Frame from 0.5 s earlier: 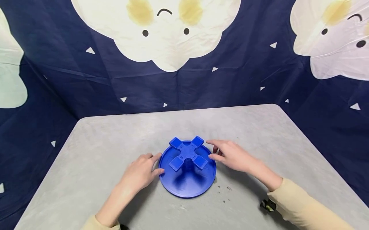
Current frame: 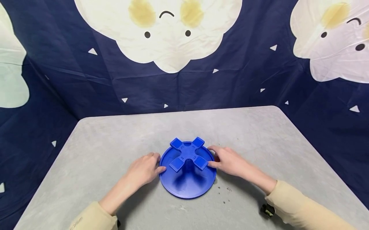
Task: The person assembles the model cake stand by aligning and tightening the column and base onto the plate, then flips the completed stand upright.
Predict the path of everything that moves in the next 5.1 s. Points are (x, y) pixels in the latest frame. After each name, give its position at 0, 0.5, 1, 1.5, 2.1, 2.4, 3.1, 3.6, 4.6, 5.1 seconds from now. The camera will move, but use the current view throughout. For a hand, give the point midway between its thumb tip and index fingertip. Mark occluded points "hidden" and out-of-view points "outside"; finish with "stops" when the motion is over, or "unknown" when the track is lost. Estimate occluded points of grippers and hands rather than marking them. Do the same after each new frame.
blue model cake stand: (188, 167) (188, 166) (189, 164) (189, 150) (189, 134) (189, 131) (189, 123) (189, 122) (190, 123) (189, 126)
left hand: (157, 167) (155, 167) (154, 164) (154, 151) (159, 128) (161, 124) (159, 114) (159, 113) (160, 116) (159, 119)
right hand: (203, 157) (204, 157) (206, 154) (207, 141) (205, 128) (205, 124) (208, 115) (209, 114) (210, 117) (210, 119)

